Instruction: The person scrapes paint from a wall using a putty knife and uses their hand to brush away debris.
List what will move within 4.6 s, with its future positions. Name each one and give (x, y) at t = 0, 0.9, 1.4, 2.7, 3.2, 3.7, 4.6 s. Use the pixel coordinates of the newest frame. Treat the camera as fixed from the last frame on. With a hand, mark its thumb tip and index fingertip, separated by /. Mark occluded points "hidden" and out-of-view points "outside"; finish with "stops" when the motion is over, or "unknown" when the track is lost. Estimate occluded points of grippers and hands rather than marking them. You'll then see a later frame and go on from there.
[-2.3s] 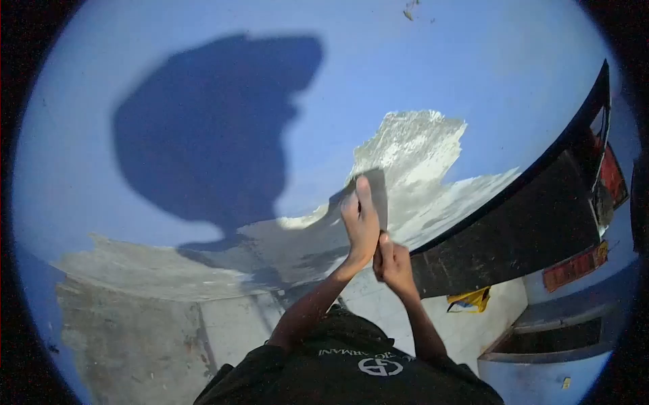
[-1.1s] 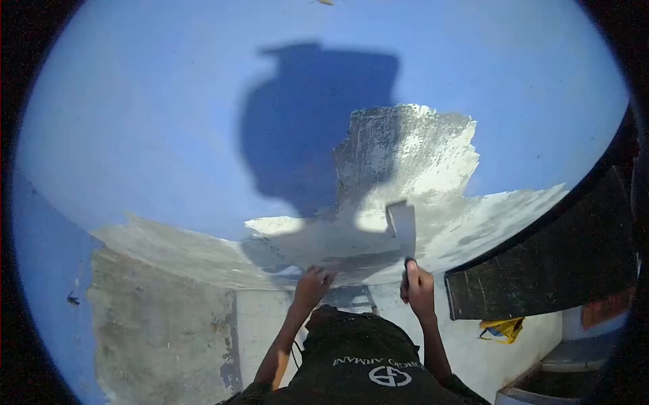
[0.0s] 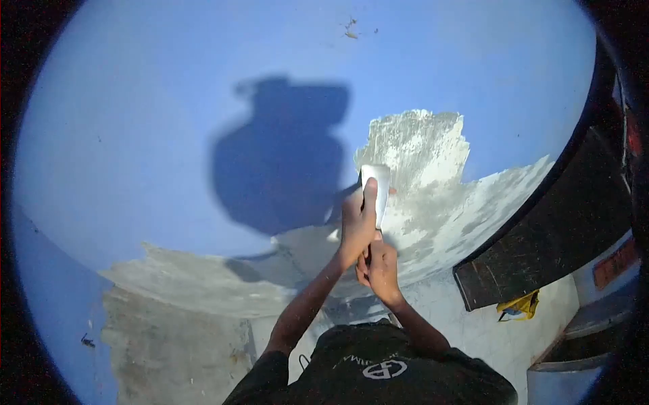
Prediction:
metal putty knife with black handle: (380, 211) (389, 179) (388, 193) (397, 184) (401, 172) (406, 240) (350, 262)
left hand: (371, 174)/(388, 188) (376, 143)/(400, 156) (374, 157)/(398, 169) (386, 142)/(407, 154) (391, 127)/(412, 149) (419, 216)/(412, 220) (351, 237)/(363, 238)
right hand: (378, 231)/(368, 257) (393, 204)/(381, 238) (390, 216)/(381, 249) (399, 204)/(385, 234) (403, 194)/(384, 226) (404, 244)/(385, 260) (345, 277)/(335, 292)

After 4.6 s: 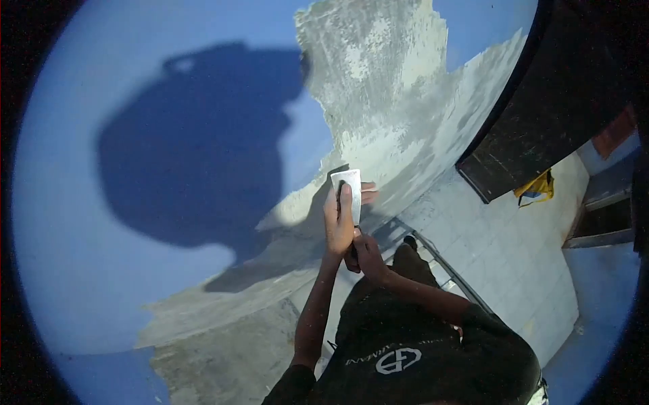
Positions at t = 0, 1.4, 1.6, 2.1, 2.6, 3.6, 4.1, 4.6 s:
metal putty knife with black handle: (355, 213) (360, 168) (366, 184) (370, 170) (367, 182) (356, 153) (366, 174) (365, 172)
left hand: (344, 185)/(358, 177) (349, 136)/(364, 138) (353, 155)/(368, 156) (350, 138)/(369, 142) (343, 155)/(366, 156) (327, 126)/(356, 122) (344, 146)/(370, 151) (343, 148)/(369, 147)
right hand: (357, 232)/(353, 253) (362, 196)/(359, 217) (366, 207)/(362, 217) (373, 199)/(374, 212) (371, 201)/(371, 213) (375, 186)/(369, 199) (376, 207)/(373, 214) (373, 203)/(372, 217)

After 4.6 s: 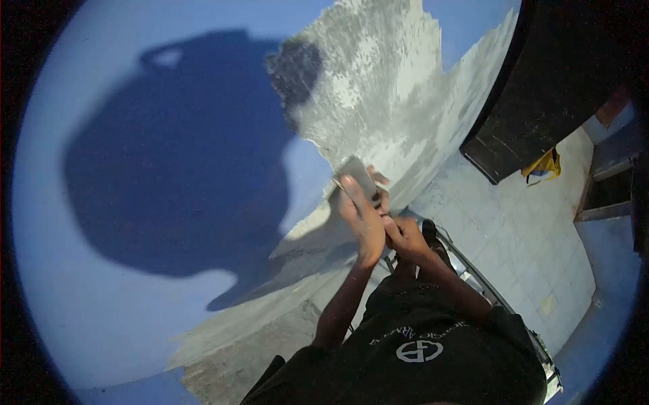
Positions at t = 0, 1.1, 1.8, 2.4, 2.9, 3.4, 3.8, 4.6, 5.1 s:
metal putty knife with black handle: (369, 192) (370, 183) (370, 164) (372, 182) (367, 165) (372, 176) (370, 176) (344, 151) (356, 183)
left hand: (344, 178)/(370, 169) (340, 162)/(371, 153) (329, 138)/(368, 124) (336, 163)/(366, 152) (317, 140)/(359, 117) (331, 152)/(366, 138) (325, 148)/(364, 128) (284, 87)/(346, 58) (305, 135)/(353, 99)
right hand: (381, 220)/(382, 231) (383, 205)/(384, 230) (383, 189)/(388, 226) (385, 206)/(390, 238) (389, 189)/(396, 230) (386, 200)/(398, 236) (388, 201)/(399, 242) (368, 187)/(369, 248) (375, 210)/(385, 258)

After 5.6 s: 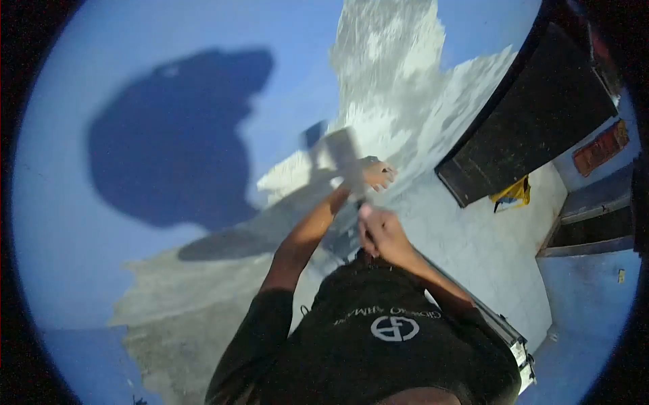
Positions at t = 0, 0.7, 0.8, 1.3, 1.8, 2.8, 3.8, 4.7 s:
metal putty knife with black handle: (354, 182) (385, 203) (409, 198) (346, 172) (356, 145) (366, 140) (362, 158) (366, 152)
left hand: (391, 173)/(394, 176) (382, 165)/(385, 166) (383, 164)/(389, 171) (341, 150)/(352, 156) (345, 118)/(358, 131) (352, 112)/(370, 123) (341, 128)/(362, 140) (345, 126)/(354, 147)
right hand: (363, 213)/(368, 238) (382, 221)/(386, 238) (407, 206)/(406, 224) (343, 199)/(339, 216) (350, 170)/(344, 196) (369, 158)/(361, 190) (364, 175)/(358, 203) (370, 164)/(366, 194)

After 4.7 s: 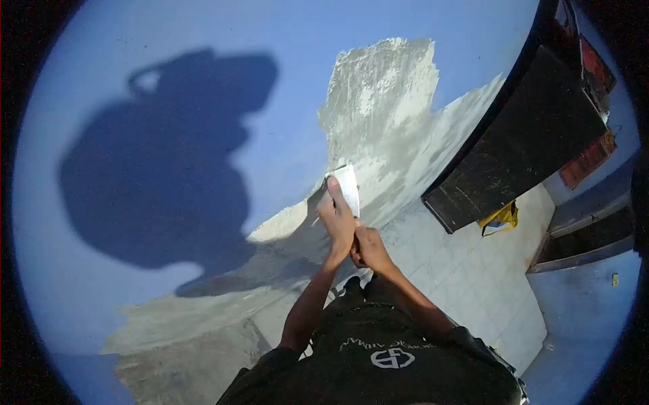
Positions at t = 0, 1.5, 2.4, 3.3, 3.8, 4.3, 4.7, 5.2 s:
metal putty knife with black handle: (354, 208) (361, 198) (368, 192) (369, 174) (369, 170) (367, 173) (361, 181) (354, 146)
left hand: (333, 183)/(342, 201) (340, 167)/(340, 191) (337, 166)/(352, 195) (333, 152)/(353, 167) (334, 147)/(352, 163) (331, 147)/(350, 174) (329, 162)/(347, 188) (300, 132)/(340, 152)
right hand: (358, 220)/(355, 248) (366, 212)/(362, 241) (381, 209)/(382, 231) (383, 196)/(382, 210) (379, 189)/(375, 205) (372, 190)/(366, 207) (368, 208)/(366, 222) (375, 170)/(371, 182)

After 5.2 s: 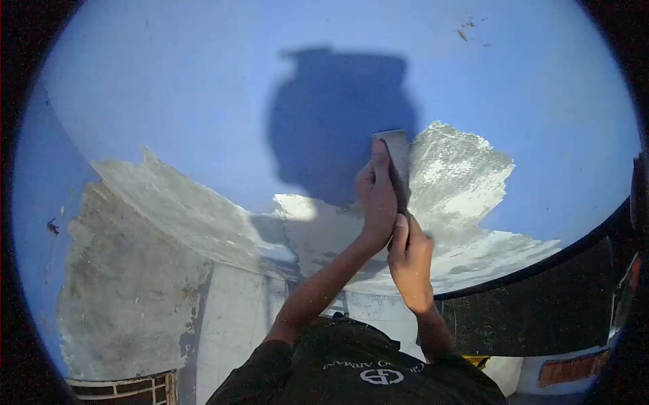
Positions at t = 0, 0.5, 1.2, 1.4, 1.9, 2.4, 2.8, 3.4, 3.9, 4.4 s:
metal putty knife with black handle: (402, 192) (416, 215) (409, 203) (401, 213) (387, 213) (401, 203) (396, 216) (401, 211) (419, 198) (418, 195)
left hand: (376, 154)/(389, 190) (392, 178)/(397, 209) (394, 158)/(390, 189) (394, 168)/(385, 198) (399, 165)/(381, 192) (408, 154)/(388, 180) (406, 167)/(385, 193) (408, 162)/(387, 190) (423, 146)/(407, 177) (423, 142)/(407, 174)
right hand: (402, 219)/(393, 228) (414, 239)/(408, 248) (403, 228)/(387, 247) (390, 240)/(374, 255) (372, 234)/(349, 253) (394, 226)/(365, 250) (391, 232)/(363, 258) (395, 230)/(367, 258) (419, 213)/(387, 246) (409, 220)/(381, 255)

